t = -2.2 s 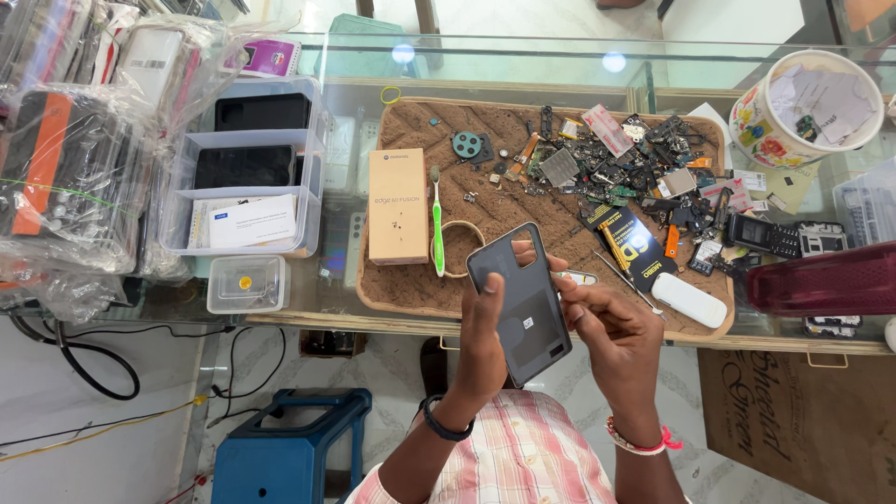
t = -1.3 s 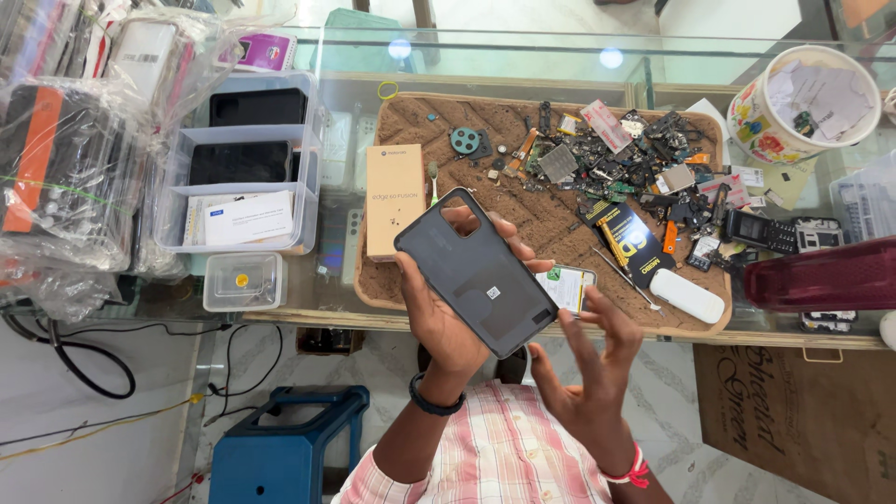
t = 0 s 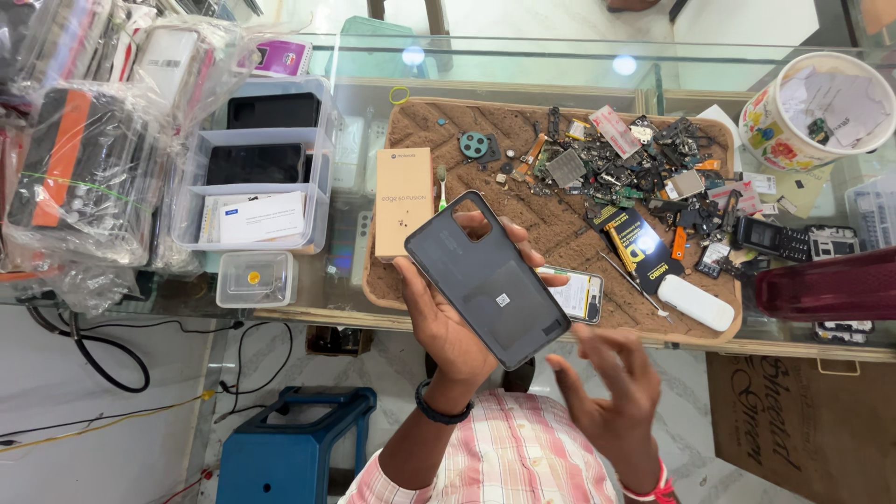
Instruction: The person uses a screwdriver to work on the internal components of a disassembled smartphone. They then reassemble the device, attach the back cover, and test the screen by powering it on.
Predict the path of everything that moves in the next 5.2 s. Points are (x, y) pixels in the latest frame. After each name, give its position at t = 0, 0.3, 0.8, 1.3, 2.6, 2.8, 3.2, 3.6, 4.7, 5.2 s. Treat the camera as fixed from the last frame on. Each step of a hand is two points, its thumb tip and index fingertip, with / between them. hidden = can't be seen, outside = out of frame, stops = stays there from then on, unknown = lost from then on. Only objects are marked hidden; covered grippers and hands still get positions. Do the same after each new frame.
phone back cover: (487, 280) (479, 277) (487, 282) (473, 278) (526, 295) (515, 303) (479, 288) (477, 283) (521, 357) (554, 341)
left hand: (394, 262)/(476, 225) (390, 260)/(471, 224) (399, 269)/(480, 225) (385, 262)/(468, 229) (472, 291)/(537, 239) (456, 274)/(536, 241) (401, 251)/(491, 203) (388, 247)/(470, 188) (515, 325)/(539, 298) (556, 334)/(563, 309)
right hand: (550, 361)/(576, 325) (507, 401)/(502, 382) (531, 375)/(543, 349) (568, 367)/(576, 373) (496, 361)/(530, 263) (507, 395)/(506, 298) (483, 432)/(483, 368) (472, 418)/(479, 351) (568, 298)/(570, 271) (580, 273)/(579, 267)

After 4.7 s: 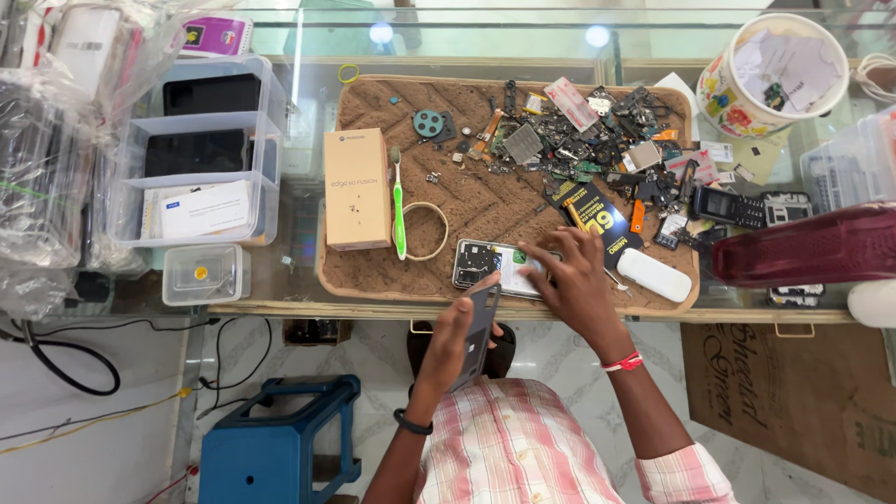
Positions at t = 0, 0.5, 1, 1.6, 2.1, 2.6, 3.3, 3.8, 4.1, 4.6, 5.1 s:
phone back cover: (475, 333) (508, 315) (510, 320) (516, 318) (518, 336) (502, 356) (466, 350) (403, 325) (392, 320) (393, 329) (395, 330)
left hand: (464, 301)/(494, 274) (507, 308)/(519, 283) (517, 308)/(524, 284) (516, 307)/(524, 287) (507, 319)/(524, 291) (490, 338)/(505, 310) (445, 326)/(475, 299) (370, 296)/(415, 280) (361, 290)/(407, 275) (365, 295)/(413, 281) (376, 301)/(414, 279)
right hand: (524, 271)/(526, 245) (536, 246)/(535, 241) (548, 235)/(554, 233) (529, 249)/(540, 239) (587, 233)/(606, 244) (544, 297)/(549, 247) (522, 297)/(532, 243) (502, 293)/(516, 242) (495, 293)/(507, 243) (456, 302)/(450, 271) (454, 272)/(454, 260)

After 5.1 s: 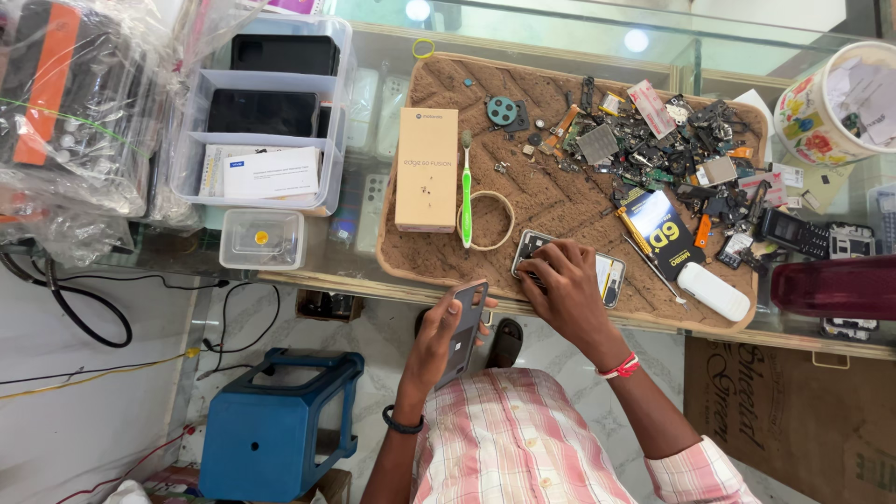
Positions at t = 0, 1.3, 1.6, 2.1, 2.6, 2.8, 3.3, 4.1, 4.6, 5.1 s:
phone back cover: (463, 333) (475, 330) (490, 322) (510, 308) (479, 325) (485, 296) (545, 330) (543, 330) (544, 342) (540, 350)
left hand: (453, 302)/(481, 282) (472, 303)/(499, 288) (491, 304)/(510, 285) (512, 305)/(526, 285) (474, 295)/(498, 281) (498, 292)/(503, 273) (569, 341)/(553, 306) (566, 344)/(546, 310) (565, 359)/(552, 325) (562, 366)/(547, 331)
right hand: (523, 280)/(525, 268) (557, 238)/(566, 242) (543, 244)/(542, 232) (533, 240)/(546, 235) (621, 219)/(625, 231) (599, 243)/(598, 233) (546, 245)/(542, 232) (546, 244)/(544, 234) (542, 242)/(541, 230) (515, 275)/(530, 232)

